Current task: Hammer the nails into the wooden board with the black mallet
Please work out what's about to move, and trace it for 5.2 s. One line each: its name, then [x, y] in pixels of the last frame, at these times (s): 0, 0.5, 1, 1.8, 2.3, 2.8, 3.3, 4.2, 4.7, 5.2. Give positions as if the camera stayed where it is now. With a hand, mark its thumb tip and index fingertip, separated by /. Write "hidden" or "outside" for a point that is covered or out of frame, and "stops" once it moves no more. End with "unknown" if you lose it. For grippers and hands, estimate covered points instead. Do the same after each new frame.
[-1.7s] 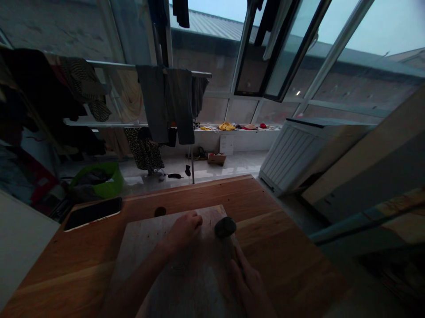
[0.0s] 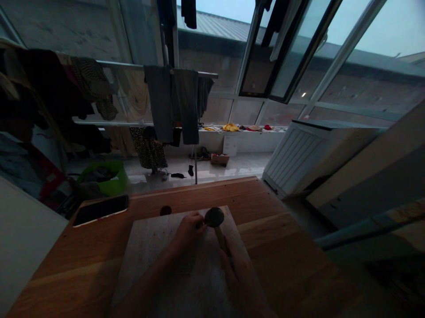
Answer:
black mallet: [215, 221] [218, 226] [227, 235] [226, 234] [215, 230] [204, 225] [214, 236] [219, 240] stops
metal nail: hidden hidden [195, 257] [196, 223] stops
metal nail: hidden hidden hidden hidden hidden hidden hidden [192, 233] [192, 224] [185, 225]
left hand: [204, 225]/[204, 229] [204, 227]/[207, 222] [188, 262]/[190, 263] [194, 227]/[195, 231] [196, 226]/[197, 229] [195, 228]/[198, 231] [196, 228]/[196, 226] [188, 240]/[196, 240] [181, 230]/[192, 231] [186, 228]/[190, 218]
right hand: [221, 251]/[220, 230] [225, 258]/[223, 240] [236, 287]/[230, 264] [236, 273]/[232, 254] unknown

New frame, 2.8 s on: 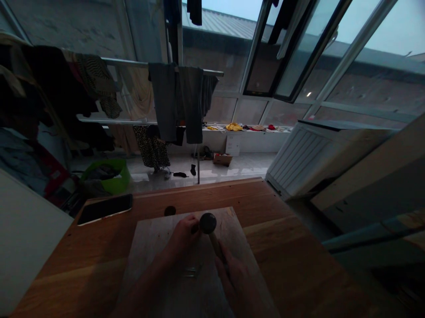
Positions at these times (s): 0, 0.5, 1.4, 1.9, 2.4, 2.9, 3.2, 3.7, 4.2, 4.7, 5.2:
black mallet: [209, 227] [220, 238] [224, 242] [224, 242] [225, 243] [202, 225] [200, 228] [220, 243] stops
metal nail: hidden hidden [197, 235] [197, 225] [190, 226] stops
metal nail: hidden hidden [203, 272] [203, 272] [203, 272] [203, 272] [203, 272] [203, 272] [192, 248] [183, 228] [182, 229]
left hand: [200, 230]/[203, 233] [201, 230]/[202, 227] [193, 242]/[202, 243] [186, 231]/[197, 233] [191, 229]/[195, 220] [192, 230]/[197, 221] [193, 229]/[197, 220] [194, 249]/[197, 241] [208, 269]/[213, 269] [181, 230]/[183, 229] [181, 230]/[183, 230]
right hand: [218, 258]/[214, 241] [230, 275]/[227, 253] [236, 280]/[234, 261] [237, 282]/[234, 262] [236, 279]/[233, 261] [210, 258]/[208, 242] [207, 258]/[206, 243] [232, 278]/[229, 261] [233, 278]/[232, 261] stops

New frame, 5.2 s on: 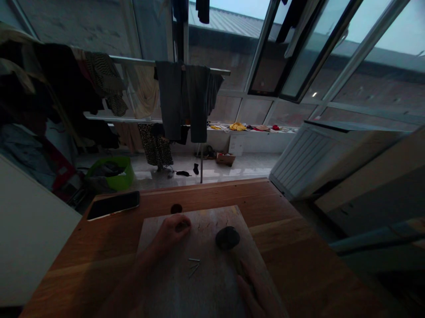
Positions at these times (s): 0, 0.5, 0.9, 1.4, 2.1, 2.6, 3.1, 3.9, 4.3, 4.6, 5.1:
black mallet: [228, 241] [213, 230] [198, 228] [216, 240] [220, 238] [213, 237] [188, 228] [213, 243] [213, 243] [214, 243] [193, 230]
metal nail: [195, 260] [195, 260] [195, 260] [196, 260] [181, 227] [182, 228] [179, 227] [182, 230] stops
metal nail: [193, 272] [193, 272] [193, 272] [193, 272] [193, 272] [193, 272] hidden hidden [172, 232] stops
left hand: [188, 228]/[190, 228] [188, 228]/[190, 228] [187, 231]/[191, 228] [191, 260]/[201, 256] [180, 226]/[184, 224] [181, 230]/[186, 228] [180, 231]/[185, 220] [201, 279]/[206, 278] [176, 235]/[181, 233] [172, 229]/[175, 227] [173, 231]/[177, 222]
right hand: [242, 277]/[239, 261] [223, 265]/[220, 249] [205, 260]/[204, 243] [227, 273]/[224, 258] [228, 271]/[228, 258] [222, 270]/[221, 255] [196, 259]/[195, 240] [223, 278]/[219, 260] [223, 278]/[222, 261] [223, 277]/[222, 261] [203, 266]/[202, 246]

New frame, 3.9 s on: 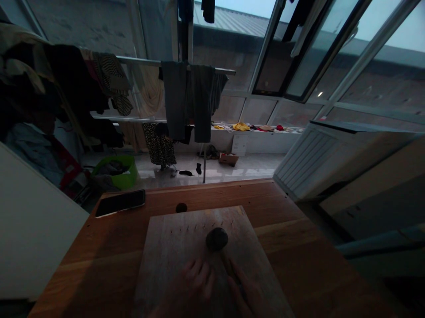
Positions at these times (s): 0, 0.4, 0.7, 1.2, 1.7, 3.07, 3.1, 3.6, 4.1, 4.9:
black mallet: [218, 243] [218, 242] [219, 243] [199, 229] [186, 229] [209, 242] [209, 242] [203, 242] [176, 227] hidden
metal nail: [199, 268] [199, 268] [199, 268] [199, 268] [199, 268] [171, 229] stops
left hand: [207, 278]/[211, 278] [182, 234]/[187, 232] [178, 227]/[181, 226] [179, 229]/[183, 221] [177, 231]/[182, 220] [158, 236]/[171, 239] [159, 236]/[172, 238] [171, 232]/[174, 220] [171, 231]/[173, 222] [174, 231]/[173, 218]
right hand: [228, 278]/[224, 260] [229, 278]/[227, 260] [229, 277]/[227, 261] [209, 265]/[208, 245] [197, 262]/[195, 243] [223, 277]/[222, 259] [223, 277]/[221, 259] [216, 279]/[212, 257] [185, 260]/[182, 242] unknown

